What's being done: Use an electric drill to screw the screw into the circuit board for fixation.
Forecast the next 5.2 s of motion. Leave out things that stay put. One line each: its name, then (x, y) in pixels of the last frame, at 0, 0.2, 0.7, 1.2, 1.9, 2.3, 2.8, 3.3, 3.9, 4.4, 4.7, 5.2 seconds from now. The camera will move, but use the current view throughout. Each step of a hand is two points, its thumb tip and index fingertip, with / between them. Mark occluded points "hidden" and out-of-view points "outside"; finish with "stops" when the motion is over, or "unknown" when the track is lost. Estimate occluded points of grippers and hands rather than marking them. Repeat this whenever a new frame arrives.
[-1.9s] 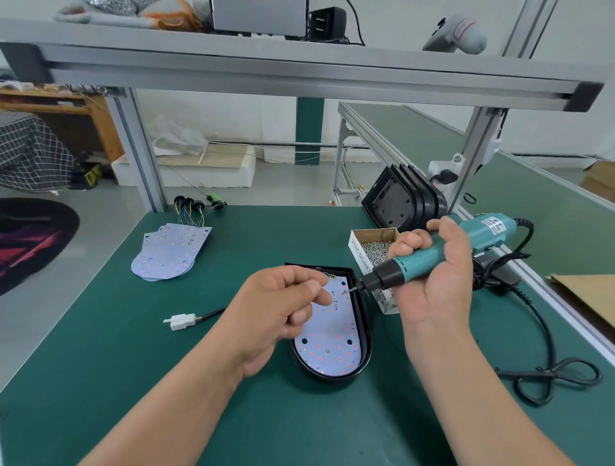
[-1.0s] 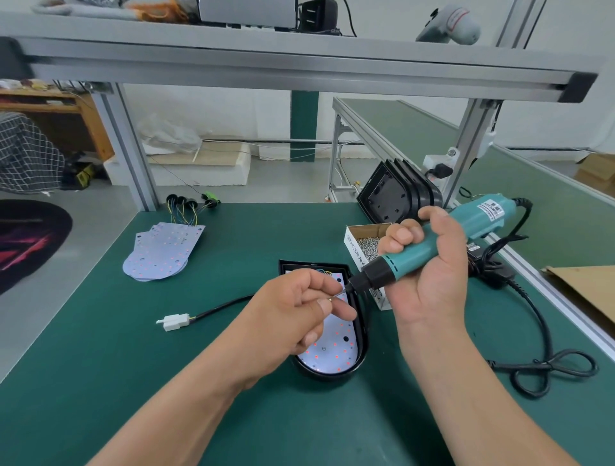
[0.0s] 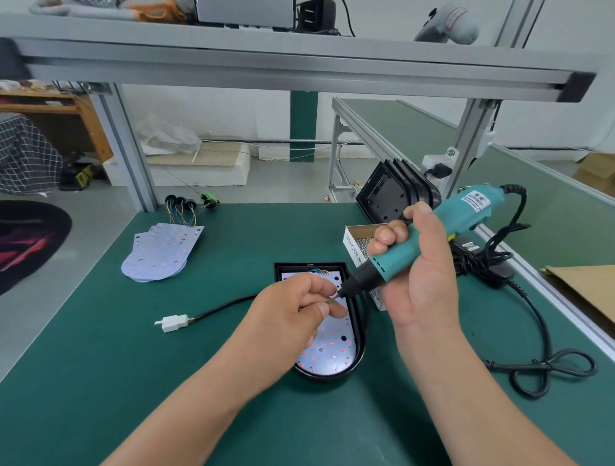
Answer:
teal electric screwdriver: (425, 238) (420, 247) (419, 249) (436, 247) (437, 245) (432, 242) (418, 231) (402, 227) (429, 237) (419, 243) (425, 240) (431, 239)
black lamp shell with LED circuit board: (329, 325) (329, 325) (329, 325) (329, 325) (319, 326) (319, 326) (319, 327) (320, 327) (330, 337) stops
small silver screw: (329, 300) (330, 299) (326, 299) (341, 286) (345, 289) (343, 294) (340, 299) (340, 301) hidden hidden hidden hidden
left hand: (314, 306)/(329, 295) (316, 304)/(333, 287) (319, 306)/(332, 274) (262, 275)/(272, 276) (300, 306)/(285, 313) (301, 307)/(288, 311) (300, 308)/(291, 309) (299, 311)/(288, 316) (302, 292)/(290, 324) (280, 270)/(286, 269) (300, 278)/(310, 280) (310, 281)/(313, 290)
right hand: (410, 206)/(406, 218) (412, 210)/(404, 225) (409, 214)/(406, 230) (429, 213)/(425, 226) (419, 220)/(422, 232) (410, 220)/(417, 229) (384, 217)/(391, 227) (363, 222)/(374, 232) (414, 210)/(410, 209) (404, 216)/(403, 217) (418, 209)/(413, 212) (429, 206)/(422, 207)

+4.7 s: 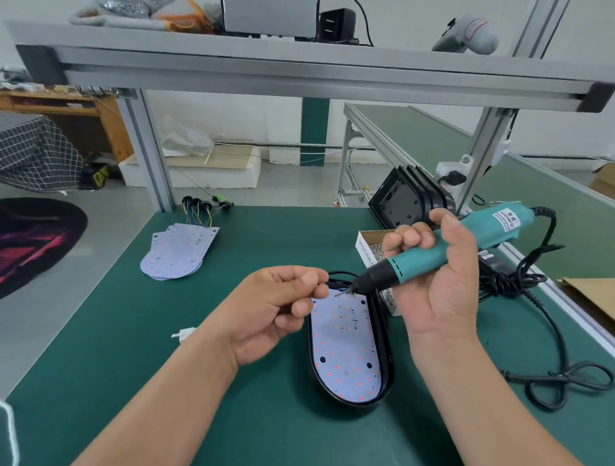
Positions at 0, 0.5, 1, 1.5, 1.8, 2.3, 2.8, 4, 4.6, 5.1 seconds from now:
teal electric screwdriver: (442, 246) (448, 245) (449, 244) (449, 244) (448, 245) (449, 244) (444, 243) (420, 250) (408, 248) (398, 241)
small silver screw: hidden (327, 290) (335, 293) (334, 291) (335, 292) (334, 291) (331, 295) (321, 299) (317, 301) (315, 303)
left hand: (317, 280)/(326, 282) (327, 283)/(329, 292) (328, 301)/(337, 293) (326, 301)/(334, 292) (327, 302)/(335, 294) (327, 302)/(335, 293) (321, 303)/(327, 294) (316, 320)/(302, 313) stops
right hand: (435, 216)/(431, 218) (447, 213)/(440, 214) (442, 213)/(436, 214) (441, 213)/(437, 216) (440, 214)/(436, 216) (439, 214)/(437, 217) (427, 216)/(427, 217) (399, 226)/(403, 232) (385, 228)/(390, 232) (364, 228)/(368, 231)

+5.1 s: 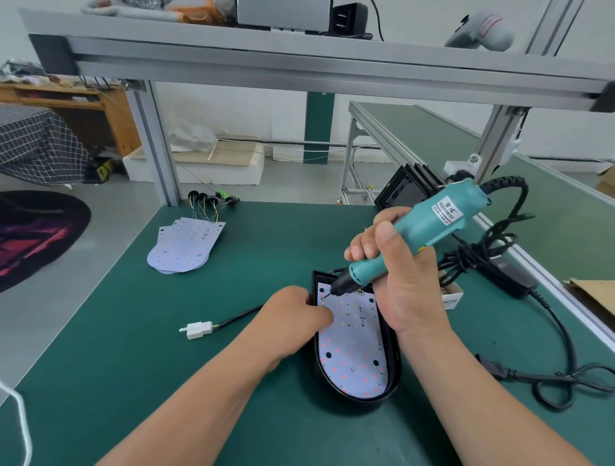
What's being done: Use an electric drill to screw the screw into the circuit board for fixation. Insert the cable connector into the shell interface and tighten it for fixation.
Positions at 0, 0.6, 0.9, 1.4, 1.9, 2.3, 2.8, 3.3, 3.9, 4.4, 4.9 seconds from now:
teal electric screwdriver: (413, 236) (405, 233) (412, 233) (463, 243) (492, 286) (496, 289) (502, 280) stops
black lamp shell with LED circuit board: (355, 335) (353, 335) (355, 335) (353, 334) (340, 308) (319, 286) (359, 339) (373, 302) (396, 315) (397, 314) (396, 310)
black cable with white plug: (236, 317) (236, 317) (236, 317) (236, 317) (394, 320) (383, 342) (409, 384) (406, 354) (416, 351) stops
left hand: (323, 319)/(309, 312) (324, 318)/(314, 314) (328, 318)/(316, 315) (326, 305)/(307, 306) (315, 296)/(310, 300) (309, 285)/(328, 293) (336, 306)/(344, 311) (345, 287)/(347, 285) (320, 269)/(337, 265) (387, 254)/(407, 248) (399, 244)/(415, 246)
right hand: (374, 224)/(378, 228) (363, 232)/(367, 220) (384, 220)/(377, 209) (454, 209)/(454, 218) (462, 266)/(484, 275) (474, 250)/(484, 257) (364, 291)/(358, 293) (397, 249)/(392, 245) (421, 263)/(429, 272) (422, 260)/(413, 272) (417, 253)/(399, 260)

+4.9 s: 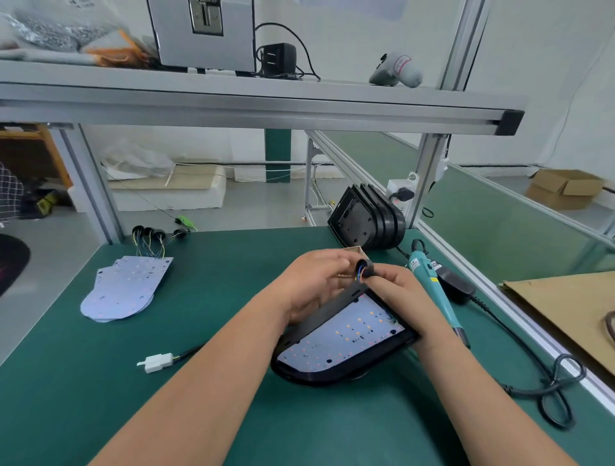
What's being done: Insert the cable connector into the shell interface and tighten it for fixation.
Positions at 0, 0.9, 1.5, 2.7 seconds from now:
black lamp shell with LED circuit board: (342, 336) (282, 405) (285, 386) (298, 384)
black cable with white plug: (359, 376) (355, 378) (341, 367) (338, 374)
left hand: (345, 268)/(360, 267) (312, 292)/(307, 319) (318, 285)/(314, 302) (324, 306)/(306, 326)
right hand: (356, 279)/(343, 285) (315, 290)/(311, 294) (330, 271)/(325, 266) (337, 272)/(330, 270)

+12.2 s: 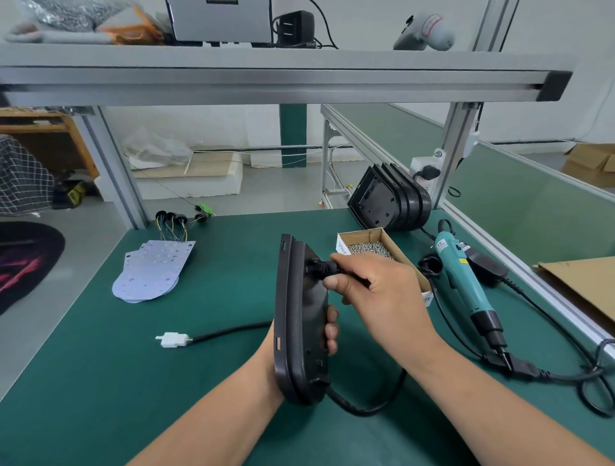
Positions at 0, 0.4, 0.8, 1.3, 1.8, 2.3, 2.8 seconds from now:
black lamp shell with LED circuit board: hidden hidden hidden (299, 320) (307, 323) (317, 314) (341, 328)
black cable with white plug: (373, 411) (373, 413) (372, 414) (359, 413) (361, 413) (365, 400) (210, 333)
right hand: (331, 274)/(333, 273) (334, 277)/(329, 255) (334, 277)/(326, 262) (337, 266)/(324, 247) (337, 262)/(319, 254) (364, 235)/(344, 256) (354, 254)/(347, 263)

